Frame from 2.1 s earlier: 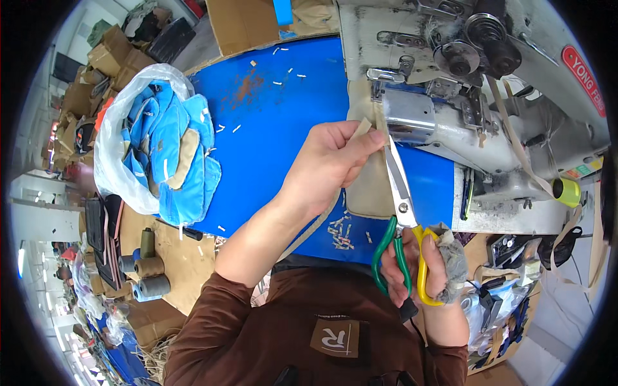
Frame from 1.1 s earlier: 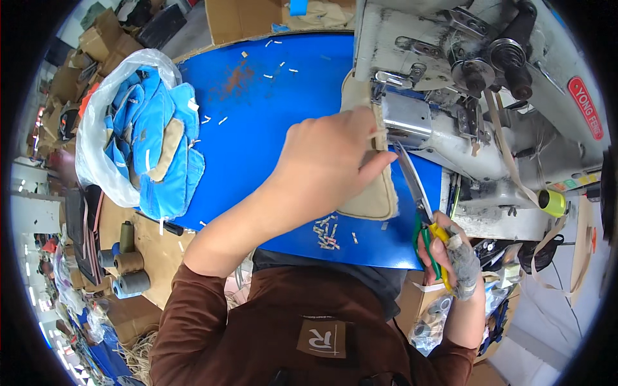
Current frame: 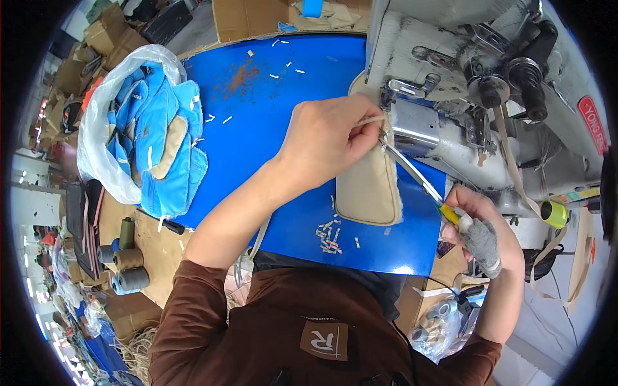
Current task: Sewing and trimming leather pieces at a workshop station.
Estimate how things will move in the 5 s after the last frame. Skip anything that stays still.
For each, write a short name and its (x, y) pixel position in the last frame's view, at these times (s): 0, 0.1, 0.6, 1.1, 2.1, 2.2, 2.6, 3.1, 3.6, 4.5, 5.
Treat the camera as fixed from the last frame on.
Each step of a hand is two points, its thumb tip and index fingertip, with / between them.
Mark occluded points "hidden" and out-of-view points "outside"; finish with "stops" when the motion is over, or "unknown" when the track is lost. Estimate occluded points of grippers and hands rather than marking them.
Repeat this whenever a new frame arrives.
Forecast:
scissors with green and yellow handles: (443, 207) (446, 207) (452, 177) (448, 175) (396, 211) stops
beige leather piece with piped edge: (370, 174) (367, 169) (356, 135) (361, 136) (364, 168) (363, 180) (364, 178) (372, 178) (368, 183) (363, 178) (365, 177)
long beige piping strip: (263, 232) (261, 228) (301, 218) (290, 230) (353, 124) (358, 134) (341, 142) (276, 199) (360, 129) stops
left hand: (370, 121)/(368, 114) (367, 110)/(365, 105) (407, 190)/(387, 141) (373, 198)/(385, 148) (374, 126)/(363, 130) (375, 137)/(364, 143) (365, 148)/(360, 148) (380, 143)/(382, 136) (378, 139)/(375, 131) (382, 132)/(374, 142) (379, 128)/(371, 141)
right hand: (432, 230)/(452, 216) (435, 232)/(457, 221) (450, 211)/(474, 190) (448, 209)/(472, 187) (393, 187)/(418, 152) (381, 154)/(408, 120) (394, 166)/(397, 157) (392, 160)/(397, 153) (395, 146)/(396, 137) (384, 150)/(378, 156) (388, 145)/(381, 150)

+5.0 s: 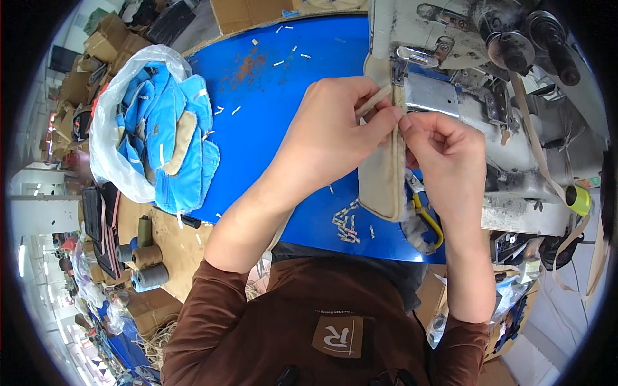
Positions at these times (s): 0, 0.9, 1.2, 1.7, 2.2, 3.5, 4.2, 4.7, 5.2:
beige leather piece with piped edge: (381, 159) (380, 157) (381, 158) (378, 155) (376, 157) (377, 166) (368, 149) (376, 133) (387, 110)
long beige piping strip: (373, 102) (298, 195) (293, 208) (299, 198) (295, 202) (269, 217) (266, 214) (266, 226) hidden
left hand: (393, 105)/(386, 120) (397, 113)/(379, 132) (386, 116)/(383, 124) (396, 110)/(390, 128) (396, 117)/(384, 135) (367, 145)/(391, 125) (361, 126)/(396, 101) (364, 134)/(400, 111) (414, 155)/(387, 82)
right hand: (405, 124)/(397, 129) (405, 120)/(398, 132) (406, 123)/(399, 135) (405, 122)/(398, 133) (405, 120)/(394, 130) (387, 147)/(389, 125) (392, 123)/(389, 115) (402, 122)/(393, 118) (433, 231)/(441, 200)

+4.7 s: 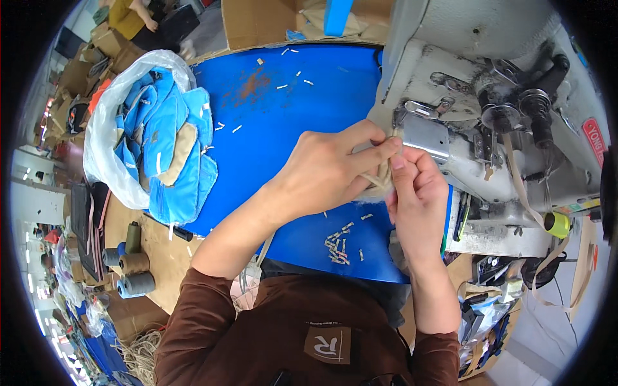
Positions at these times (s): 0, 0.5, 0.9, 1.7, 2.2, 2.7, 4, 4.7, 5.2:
scissors with green and yellow handles: (397, 249) (397, 249) (403, 234) (400, 204) (393, 208) stops
beige leather piece with piped edge: (377, 169) (387, 149) (367, 150) outside (257, 27) (257, 27) hidden hidden hidden
beige leather piece with blue lining: hidden hidden hidden hidden hidden (157, 125) (296, 215) (331, 245) (334, 236)
long beige piping strip: (267, 245) hidden hidden (224, 218) (326, 270) (340, 278) (312, 272) (333, 285) (339, 280)
left hand: (361, 166)/(396, 148) (405, 187)/(387, 120) (335, 182)/(355, 141) (286, 19)/outside (332, 162)/(341, 157) (152, 151)/(148, 139) (306, 183)/(305, 172) (316, 230)/(317, 217) (324, 216)/(326, 210)
right hand: (397, 157)/(389, 153) (417, 255)/(426, 227) (395, 257)/(416, 242) (410, 231)/(428, 210) (346, 189)/(342, 193) (360, 235)/(360, 237) (335, 222)/(340, 219) (365, 243)/(378, 247) (368, 240)/(371, 231)

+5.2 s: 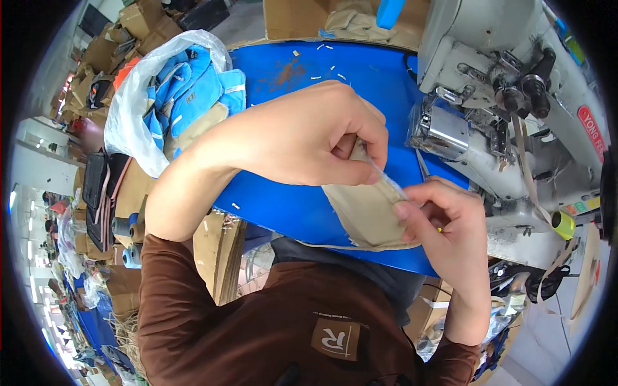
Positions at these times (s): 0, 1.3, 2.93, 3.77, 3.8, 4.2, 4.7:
beige leather piece with blue lining: (369, 201) (396, 144) (410, 116) (411, 110) (410, 109) (398, 113) (395, 114)
long beige piping strip: (367, 248) (391, 200) (378, 194) (377, 189) (376, 190) (376, 187) (381, 201)
left hand: (364, 178)/(366, 173) (418, 94)/(437, 88) (408, 152)/(425, 144) (404, 152)/(419, 139) (403, 152)/(419, 138) (407, 151)/(414, 134) (404, 166)/(418, 155)
right hand: (397, 210)/(401, 202) (425, 132)/(415, 144) (411, 149)/(412, 145) (398, 151)/(401, 153) (400, 150)/(402, 153) (413, 145)/(406, 149) (417, 143)/(412, 149)

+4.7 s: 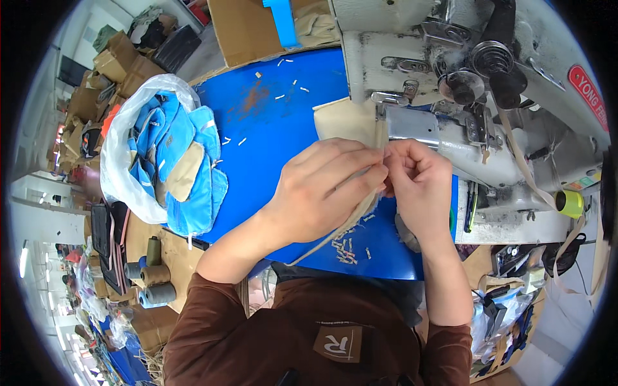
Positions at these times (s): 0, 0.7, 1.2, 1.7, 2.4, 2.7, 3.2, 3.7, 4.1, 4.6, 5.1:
beige leather piece with blue lining: (350, 127) (347, 128) (352, 120) (350, 114) (367, 196) (362, 195) (367, 147) (365, 137) (363, 136) (369, 115) (370, 123)
long beige piping strip: (350, 224) (355, 221) (338, 207) (331, 198) (347, 219) (345, 220) (354, 227) (353, 229) (353, 230) (346, 212) (344, 218)
left hand: (369, 183)/(379, 170) (372, 183)/(384, 167) (369, 168)/(371, 150) (364, 152)/(367, 137) (374, 174)/(380, 155) (373, 177)/(378, 156) (376, 196)/(381, 170) (373, 194)/(384, 169) (376, 191)/(389, 175) (380, 165)/(386, 147) (374, 179)/(382, 158)
right hand: (382, 151)/(379, 159) (384, 168)/(383, 172) (369, 161)/(370, 170) (357, 157)/(365, 166) (389, 153)/(378, 153) (380, 172)/(380, 168) (380, 182)/(387, 168) (386, 166)/(389, 163) (384, 171)/(382, 176) (380, 155)/(382, 162) (372, 164)/(375, 168)

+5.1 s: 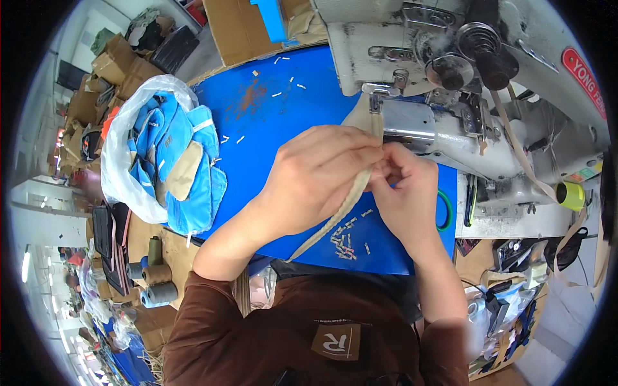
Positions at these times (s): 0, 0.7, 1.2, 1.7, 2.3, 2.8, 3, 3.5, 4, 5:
beige leather piece with blue lining: (363, 118) (356, 111) (341, 102) (352, 139) (353, 125) (350, 157) (353, 160) (348, 157) (348, 157) (349, 135)
long beige piping strip: (340, 213) (330, 200) (333, 205) (336, 209) (342, 221) (335, 219) (221, 252) (366, 266) (327, 292) (294, 220)
left hand: (369, 173)/(376, 152) (356, 152)/(366, 141) (358, 157)/(372, 140) (364, 161)/(371, 145) (369, 172)/(378, 149) (305, 282)/(303, 281) (226, 343)/(242, 312) (345, 346)/(345, 341) (219, 314)/(215, 318) (346, 171)/(353, 160)
right hand: (367, 159)/(371, 163) (350, 160)/(358, 166) (360, 163)/(362, 166) (381, 150)/(372, 153) (379, 161)/(372, 163) (373, 185)/(378, 154) (372, 177)/(376, 153) (380, 225)/(357, 229) (382, 231)/(366, 239) (345, 198)/(364, 158)

